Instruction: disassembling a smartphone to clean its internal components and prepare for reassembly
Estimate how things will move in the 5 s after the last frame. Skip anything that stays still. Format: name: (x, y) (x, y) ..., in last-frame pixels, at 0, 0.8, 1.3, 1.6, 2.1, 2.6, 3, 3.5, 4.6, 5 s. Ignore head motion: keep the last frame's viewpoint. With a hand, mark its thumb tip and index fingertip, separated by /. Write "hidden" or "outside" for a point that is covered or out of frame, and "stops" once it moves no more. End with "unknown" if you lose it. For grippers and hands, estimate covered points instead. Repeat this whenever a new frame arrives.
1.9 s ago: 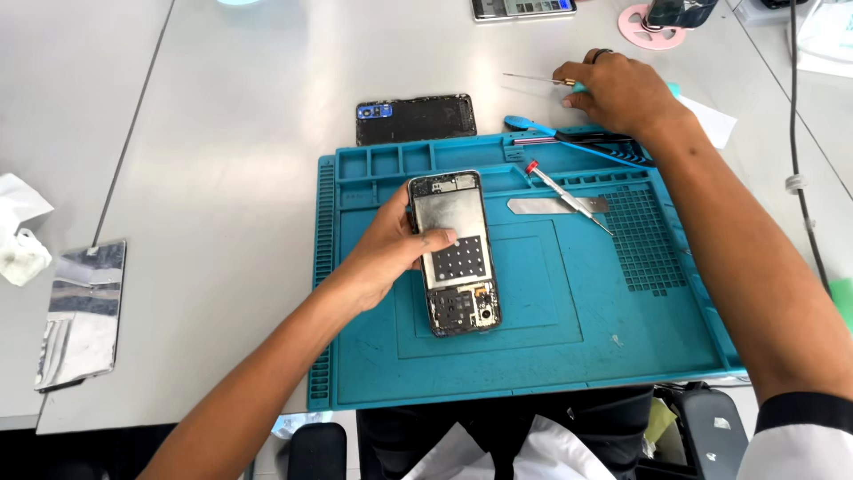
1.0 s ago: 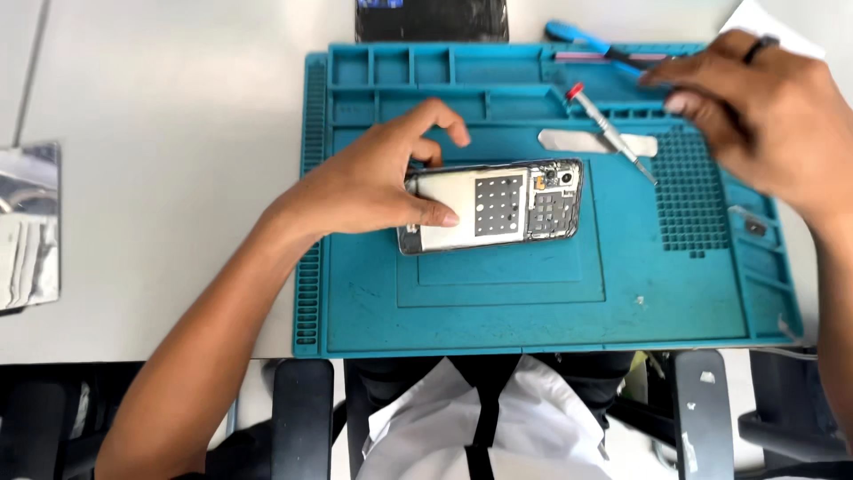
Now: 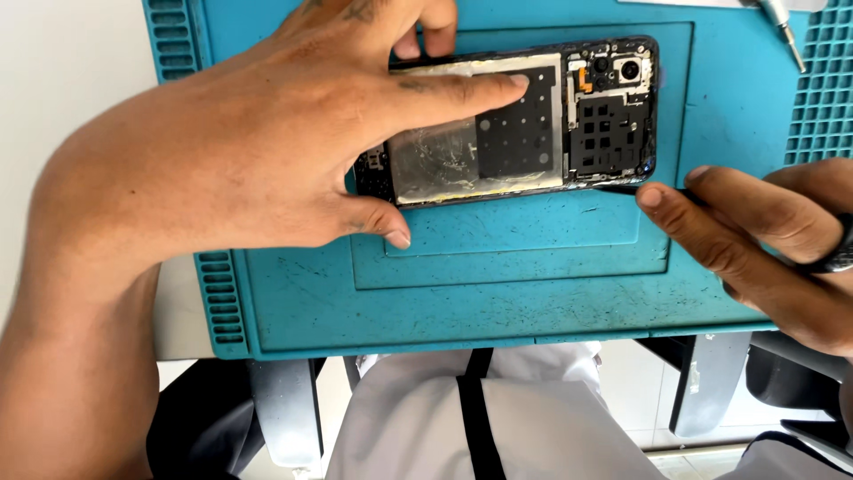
opened smartphone: (504, 125) (512, 116) (511, 121) (509, 120) (509, 120) (509, 124) (507, 121) (502, 128) (513, 132) (519, 116)
thin black pry tool with metal tips: (700, 203) (688, 189) (676, 187) (671, 193) (662, 186) hidden hidden hidden hidden (742, 127)
left hand: (387, 240)/(509, 80) (409, 231)/(548, 108) (412, 244)/(544, 107) (418, 241)/(547, 110) (414, 236)/(544, 109) (431, 242)/(533, 110) (419, 240)/(532, 112) (409, 240)/(525, 115) (455, 281)/(510, 127) (497, 197)/(525, 110)
right hand: (723, 216)/(647, 182) (686, 176)/(635, 174) (715, 185)/(616, 173) (661, 170)/(614, 177) (648, 170)/(597, 173) (667, 166)/(581, 177) (615, 170)/(548, 176) (680, 132)/(571, 153) (684, 156)/(578, 167) (730, 112)/(659, 116)

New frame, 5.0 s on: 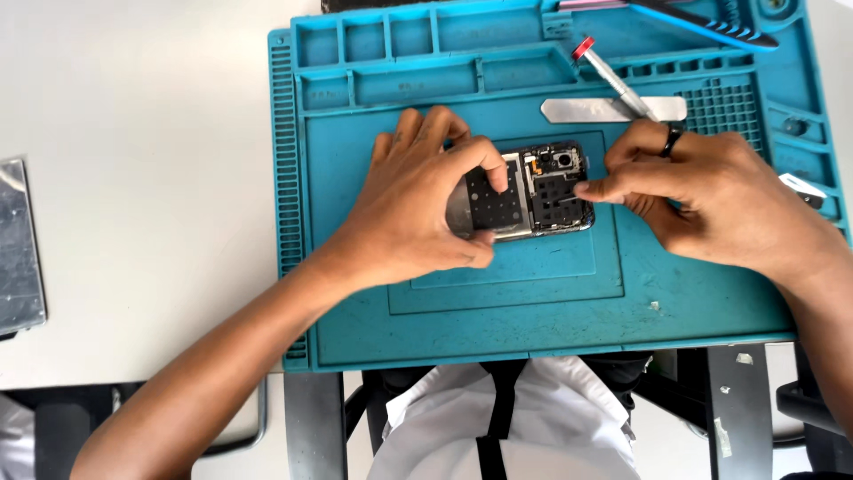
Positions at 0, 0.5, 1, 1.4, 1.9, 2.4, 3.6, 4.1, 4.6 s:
thin black pry tool with metal tips: (646, 195) (637, 198) (587, 223) (544, 245) (533, 240) (515, 242) (519, 246) (510, 246) hidden
left hand: (486, 248)/(495, 191) (487, 246)/(501, 193) (461, 253)/(503, 195) (406, 252)/(491, 180) (388, 255)/(478, 208) (388, 265)/(475, 221) (391, 256)/(481, 210) (392, 261)/(481, 213) (386, 254)/(480, 210)
right hand: (641, 187)/(588, 191) (643, 185)/(585, 189) (610, 219)/(541, 223) (550, 233)/(505, 238) (556, 221)/(497, 235) (537, 242)/(476, 247) (529, 237)/(481, 248) (519, 245)/(473, 247) (535, 241)/(457, 250)

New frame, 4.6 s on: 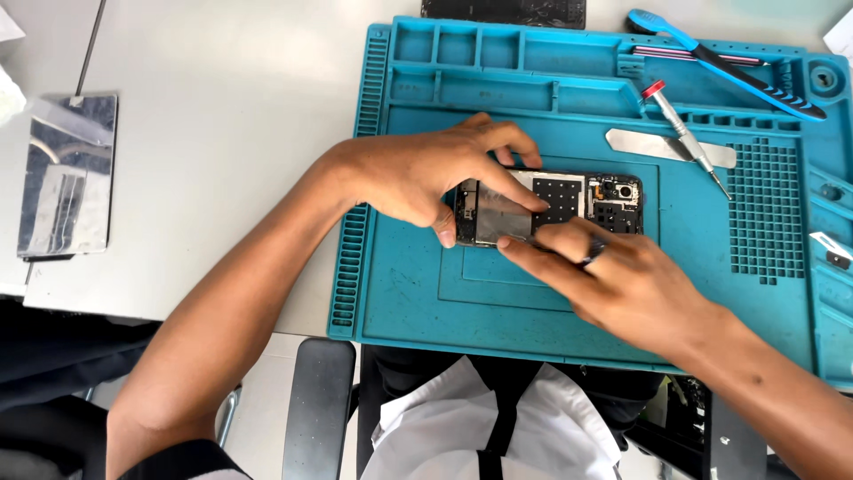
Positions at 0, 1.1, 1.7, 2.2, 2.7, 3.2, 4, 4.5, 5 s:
opened smartphone: (549, 211) (571, 206) (575, 203) (575, 203) (577, 200) (588, 202) stops
thin black pry tool with metal tips: hidden (582, 252) (629, 237) (671, 223) (695, 228) (711, 246) (686, 252) (708, 251) (693, 261)
left hand: (439, 239)/(539, 211) (478, 262)/(562, 215) (484, 273)/(564, 211) (546, 249)/(564, 212) (560, 246)/(561, 213) (561, 250)/(559, 224) (547, 250)/(563, 229) (551, 254)/(565, 229) (544, 253)/(562, 233)
right hand: (582, 249)/(511, 244) (589, 253)/(543, 244) (592, 241)/(571, 233) (649, 225)/(621, 209) (677, 228)/(644, 213) (687, 254)/(656, 234) (714, 265)/(644, 238) (695, 252)/(662, 240) (702, 264)/(652, 245)

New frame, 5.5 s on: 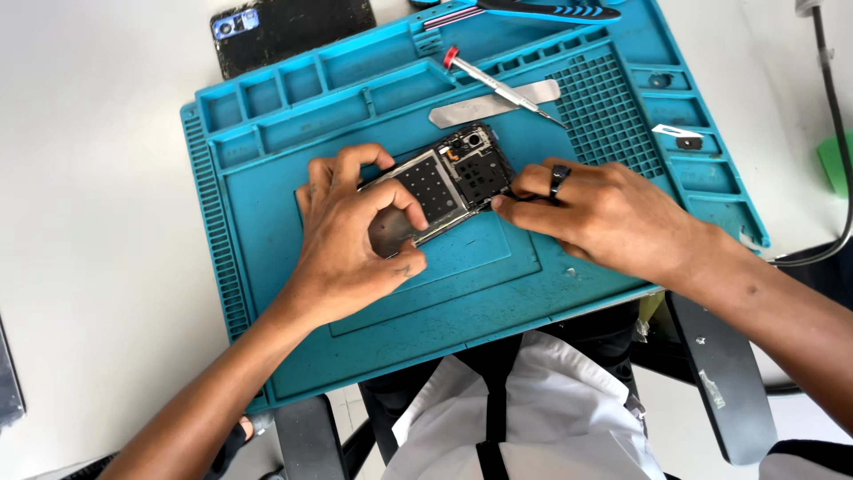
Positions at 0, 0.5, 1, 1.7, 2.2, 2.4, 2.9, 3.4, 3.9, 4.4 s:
opened smartphone: (425, 195) (425, 194) (423, 200) (415, 212) (382, 230) (383, 231) (388, 235) (381, 232) (385, 231) (378, 232)
thin black pry tool with metal tips: (546, 201) (514, 199) (587, 186) (583, 177) (528, 190) (508, 201) (501, 211) (486, 219) (483, 230) (498, 228)
left hand: (413, 256)/(417, 232) (410, 254)/(419, 232) (427, 258)/(404, 224) (403, 270)/(403, 216) (382, 288)/(410, 200) (398, 289)/(411, 206) stops
right hand: (557, 194)/(503, 208) (528, 200)/(474, 213) (580, 189)/(539, 202) (582, 170)/(540, 195) (524, 205)/(486, 227) (490, 223)/(475, 241) (508, 213)/(471, 249) (475, 247)/(462, 268) (468, 246)/(453, 273) (486, 236)/(473, 268)

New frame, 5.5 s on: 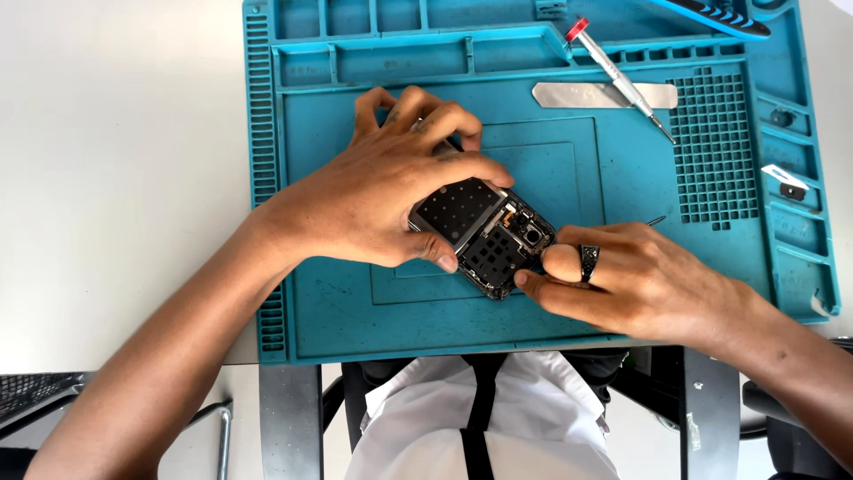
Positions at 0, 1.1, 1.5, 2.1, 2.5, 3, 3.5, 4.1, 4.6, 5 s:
opened smartphone: (461, 208) (457, 207) (457, 207) (455, 209) (459, 209) (455, 213) (434, 161) (475, 201) (497, 210) (484, 170)
thin black pry tool with metal tips: (581, 259) (593, 288) (591, 294) (587, 292) (698, 252) (623, 263) (681, 276) (629, 268) (714, 223) (673, 279)
left hand: (470, 275)/(499, 192) (462, 273)/(499, 190) (461, 273)/(497, 190) (457, 276)/(497, 192) (460, 271)/(499, 187) (501, 309)/(514, 189) (458, 164)/(452, 73) (486, 213)/(477, 125) (519, 237)/(457, 142) (495, 234)/(534, 165)
right hand: (536, 271)/(533, 280) (576, 290)/(556, 275) (571, 295)/(561, 297) (575, 295)/(548, 285) (674, 253)/(667, 233) (573, 262)/(564, 241) (580, 222)/(591, 207) (525, 212)/(564, 192) (605, 181)/(611, 147) (610, 111)/(604, 59)

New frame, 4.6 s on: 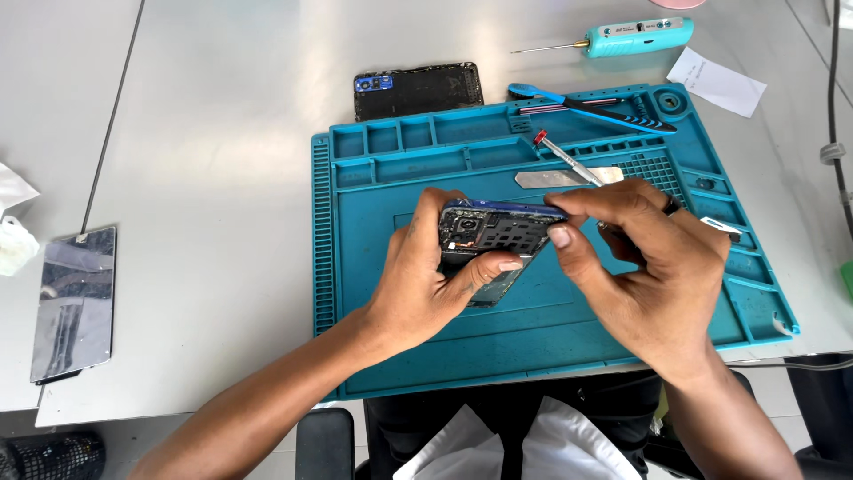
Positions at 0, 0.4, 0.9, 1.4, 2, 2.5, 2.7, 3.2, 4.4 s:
opened smartphone: (496, 247) (486, 225) (443, 210) (450, 207) (435, 226) (404, 222) (407, 225) (421, 229) (415, 219)
thin black pry tool with metal tips: (626, 240) (616, 282) (603, 328) (593, 370) (550, 339) (529, 326) (517, 304) hidden (558, 303)
left hand: (512, 263)/(467, 209) (495, 262)/(519, 221) (459, 200)/(477, 193) (405, 163)/(483, 181) (410, 192)/(462, 159) (390, 189)/(405, 170) (402, 196)/(398, 178) (425, 194)/(404, 193) (432, 197)/(400, 195)
right hand: (557, 221)/(559, 202) (562, 185)/(551, 156) (684, 269)/(650, 271) (568, 374)/(549, 354) (488, 367)/(484, 324) (476, 299)/(485, 303) (492, 286)/(492, 297) (544, 292)/(516, 290) (499, 297)/(500, 273)

